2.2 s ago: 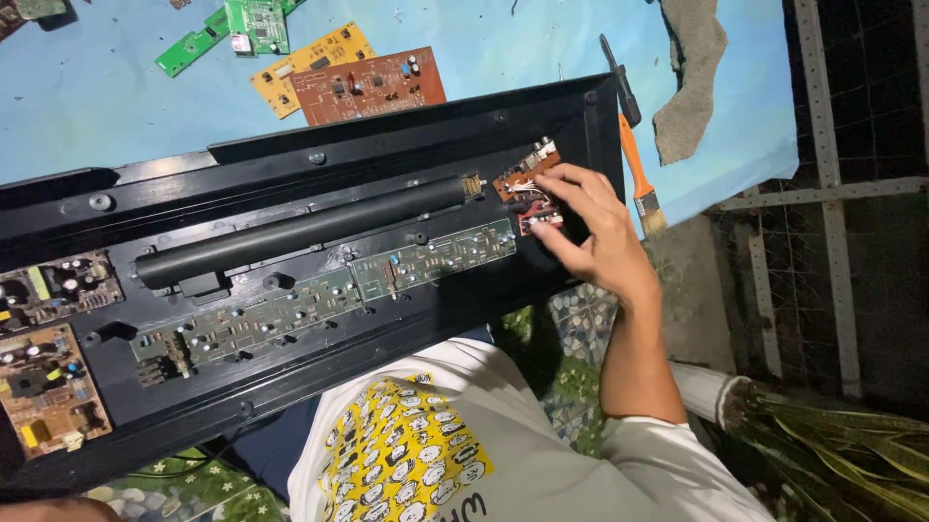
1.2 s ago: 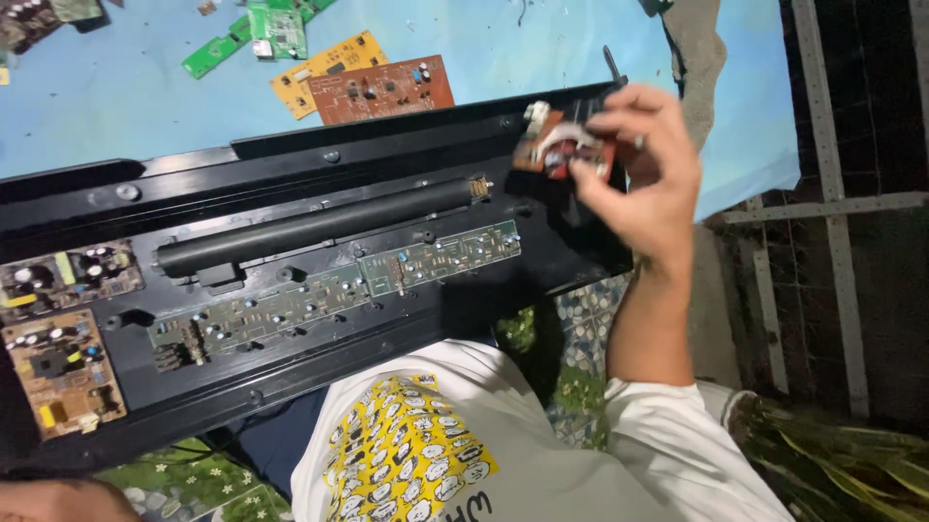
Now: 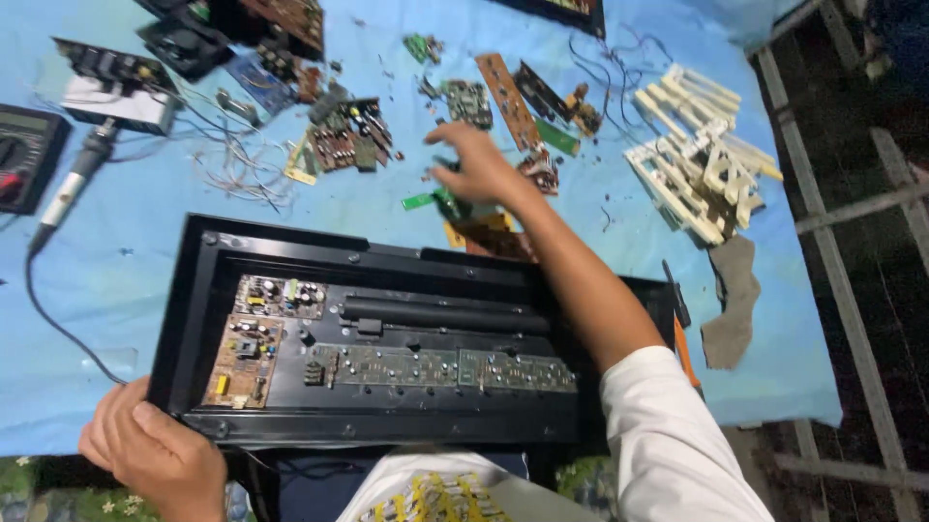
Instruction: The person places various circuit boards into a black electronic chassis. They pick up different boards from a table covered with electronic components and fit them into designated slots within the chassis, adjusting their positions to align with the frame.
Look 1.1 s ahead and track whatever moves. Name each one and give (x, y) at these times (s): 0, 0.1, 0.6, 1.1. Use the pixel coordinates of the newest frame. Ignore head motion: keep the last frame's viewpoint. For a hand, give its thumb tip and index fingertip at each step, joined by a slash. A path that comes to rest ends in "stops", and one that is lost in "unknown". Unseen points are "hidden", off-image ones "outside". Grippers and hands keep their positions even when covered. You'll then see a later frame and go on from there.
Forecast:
left hand: (143, 404)/(151, 384) (139, 400)/(149, 381) (124, 391)/(143, 372) (135, 386)/(148, 366)
right hand: (433, 171)/(428, 144) (403, 170)/(392, 135) (393, 143)/(374, 119) (337, 153)/(334, 146)

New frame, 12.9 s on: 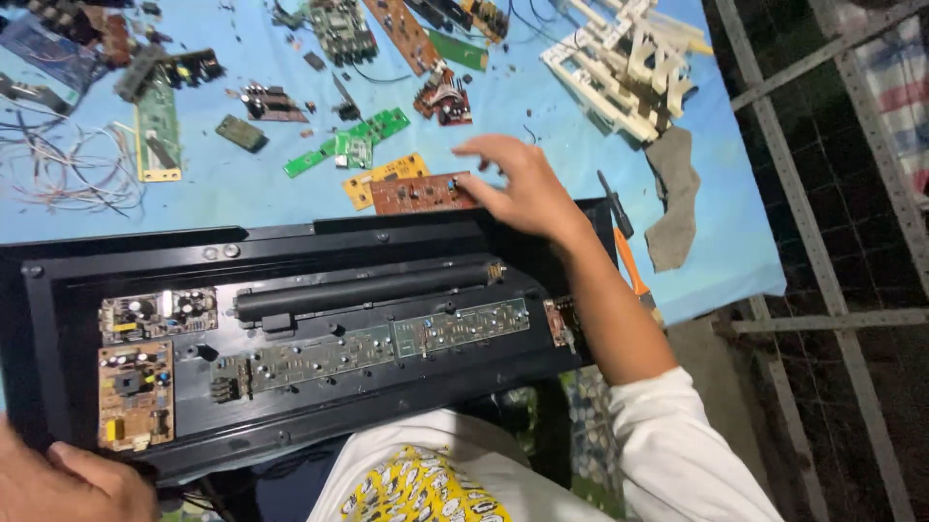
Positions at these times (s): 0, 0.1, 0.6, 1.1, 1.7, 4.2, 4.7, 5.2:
brown circuit board assembly with white ribbon cable: (444, 99) (444, 99) (441, 91) (443, 81) (463, 96) stops
large reddish-brown rectangular circuit board: (422, 194) (422, 194) (422, 194) (422, 194) (415, 185) (522, 305) (444, 352) (371, 342)
small brown circuit board with potentiometer: (560, 322) (560, 322) (560, 322) (560, 322) (560, 322) (560, 322) (560, 322) (567, 303)
left hand: (67, 453)/(4, 408) (61, 444)/(3, 401) (70, 426)/(0, 380) (69, 431)/outside (65, 425)/(6, 379) (192, 477)/(149, 432) (394, 388)/(418, 371) (339, 377)/(353, 348)
right hand: (466, 179)/(457, 148) (444, 128)/(438, 102) (432, 59)/(432, 44) (448, 109)/(437, 75) (418, 191)/(403, 151) (540, 311)/(560, 247) (481, 363)/(475, 291) (574, 298)/(587, 283)

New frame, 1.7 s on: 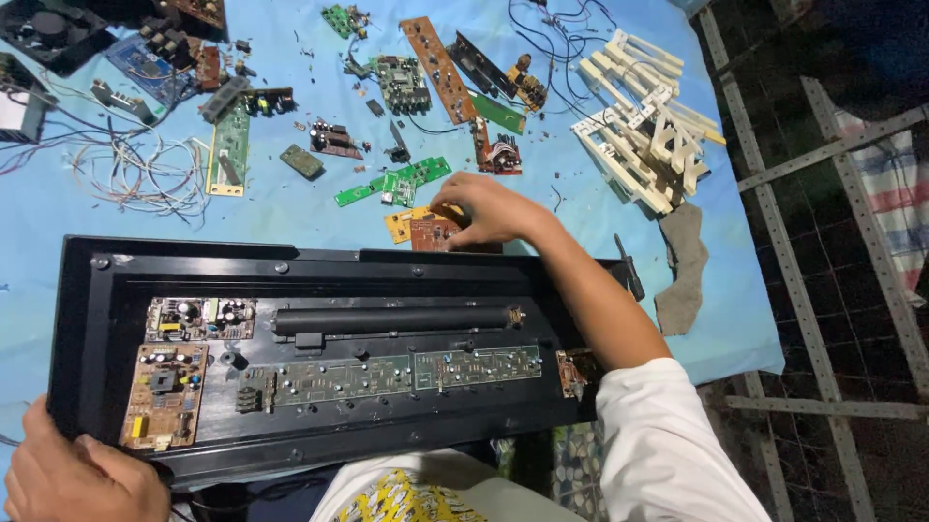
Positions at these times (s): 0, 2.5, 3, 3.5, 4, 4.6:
large reddish-brown rectangular circuit board: (450, 236) (548, 357) (473, 399) (406, 384) (401, 388) (409, 398)
small brown circuit board with potentiometer: (575, 373) (575, 373) (575, 373) (583, 358) (581, 356) (581, 322)
left hand: (92, 447)/(48, 396) (221, 511)/(187, 460) (423, 431)/(446, 416) (372, 417)/(385, 389) (375, 422)/(382, 398) (381, 431)/(389, 404)
right hand: (450, 241)/(439, 204) (563, 365)/(583, 305) (505, 412)/(503, 341) (591, 354)/(603, 340) (598, 346)/(603, 349) (600, 312)/(600, 310)

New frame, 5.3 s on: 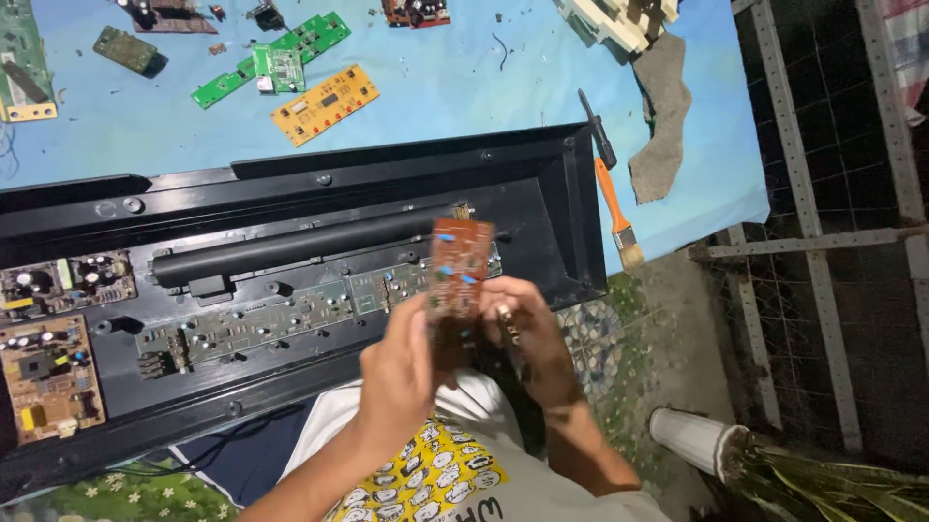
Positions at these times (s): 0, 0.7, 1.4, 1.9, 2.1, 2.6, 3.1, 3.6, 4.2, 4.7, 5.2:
large reddish-brown rectangular circuit board: (457, 283) (536, 246) (522, 214) (523, 212) (503, 244) stops
small brown circuit board with potentiometer: (509, 331) (595, 257) (549, 243) (553, 239) (543, 213) (474, 203) (484, 207) (564, 210) (548, 140) (399, 74) (409, 64)
left hand: (427, 322)/(439, 293) (503, 333)/(506, 313) (422, 345)/(430, 326) (418, 343)/(427, 326) (416, 342)/(425, 325) (414, 348)/(428, 326) (410, 351)/(427, 326) (411, 344)/(426, 327) (406, 363)/(417, 340) (285, 367)/(288, 347) (291, 368)/(292, 351)
right hand: (497, 340)/(487, 287) (576, 248)/(574, 242) (527, 228)/(544, 226) (525, 231)/(541, 216) (503, 226)/(539, 167) (450, 238)/(464, 175) (476, 238)/(472, 172) (544, 225)/(552, 169) (520, 158)/(533, 99) (394, 103)/(378, 45) (285, 79)/(256, 23)

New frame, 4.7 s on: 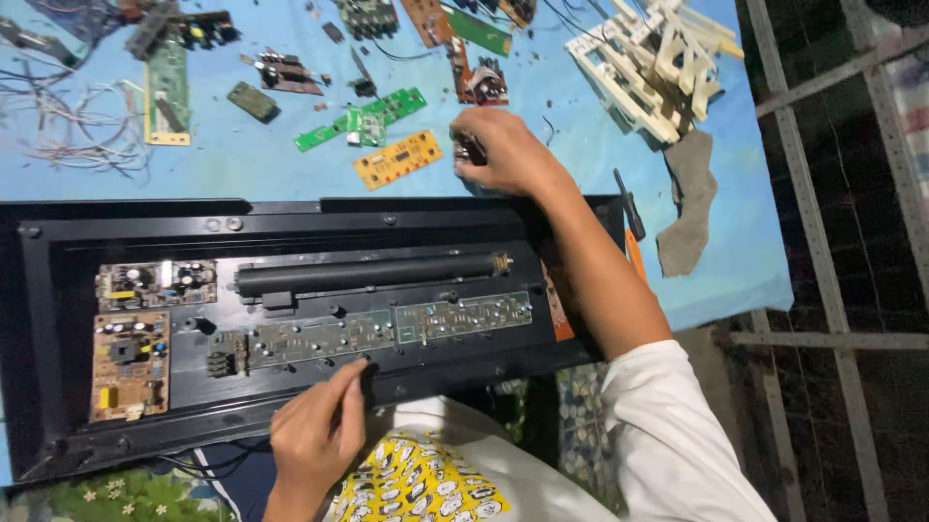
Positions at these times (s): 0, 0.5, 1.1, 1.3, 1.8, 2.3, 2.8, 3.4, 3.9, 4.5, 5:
small yellow circuit board with black capacitors: (208, 29) (208, 29) (208, 29) (208, 29) outside outside (328, 99) (531, 243) (534, 243) (526, 247) (524, 245)
left hand: (352, 381)/(359, 362) (356, 383)/(362, 366) (367, 387)/(373, 373) (364, 386)/(368, 371) (365, 378)/(368, 359) (368, 380)/(367, 362) (370, 381)/(371, 359) (358, 373)/(365, 359) stops
right hand: (462, 170)/(456, 126) (379, 146)/(366, 105) (377, 163)/(365, 132) (358, 137)/(344, 107) (234, 41)/outside outside (396, 114)/(376, 86) (551, 258)/(552, 243) (544, 261)/(550, 248) (533, 259)/(542, 246) (530, 257)/(540, 246)

